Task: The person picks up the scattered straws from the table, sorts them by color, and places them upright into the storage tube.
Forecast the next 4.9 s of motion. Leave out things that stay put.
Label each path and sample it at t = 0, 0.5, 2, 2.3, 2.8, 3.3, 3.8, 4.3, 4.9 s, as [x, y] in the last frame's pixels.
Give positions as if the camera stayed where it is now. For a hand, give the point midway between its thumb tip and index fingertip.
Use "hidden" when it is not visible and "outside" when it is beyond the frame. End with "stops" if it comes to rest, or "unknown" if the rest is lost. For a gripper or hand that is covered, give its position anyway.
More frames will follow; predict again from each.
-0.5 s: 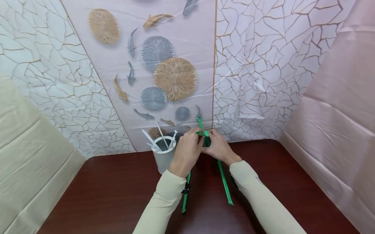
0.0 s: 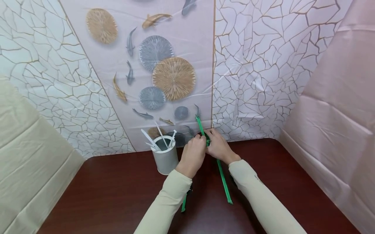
green wrapped straw: [185, 200] [185, 200] [185, 172] [186, 147] [191, 116] [195, 131] [200, 134] stops
left hand: [207, 142] [194, 144] [189, 166] [188, 144] [194, 112] [199, 133] [196, 135] [198, 141] [211, 136]
right hand: [206, 137] [203, 138] [203, 138] [203, 138] [202, 138] [203, 138] [202, 138] [204, 134] [215, 126]

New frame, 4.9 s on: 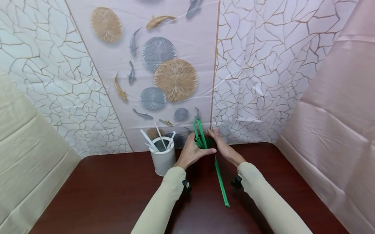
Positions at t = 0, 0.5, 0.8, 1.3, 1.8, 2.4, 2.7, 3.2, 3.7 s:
green wrapped straw: [221, 182] [221, 182] [221, 182] [220, 182] [227, 172] [226, 112] [217, 128] [220, 130] [214, 139]
right hand: [215, 128] [224, 130] [225, 155] [222, 178] [228, 168] [227, 118] [217, 129] [219, 123] [215, 135]

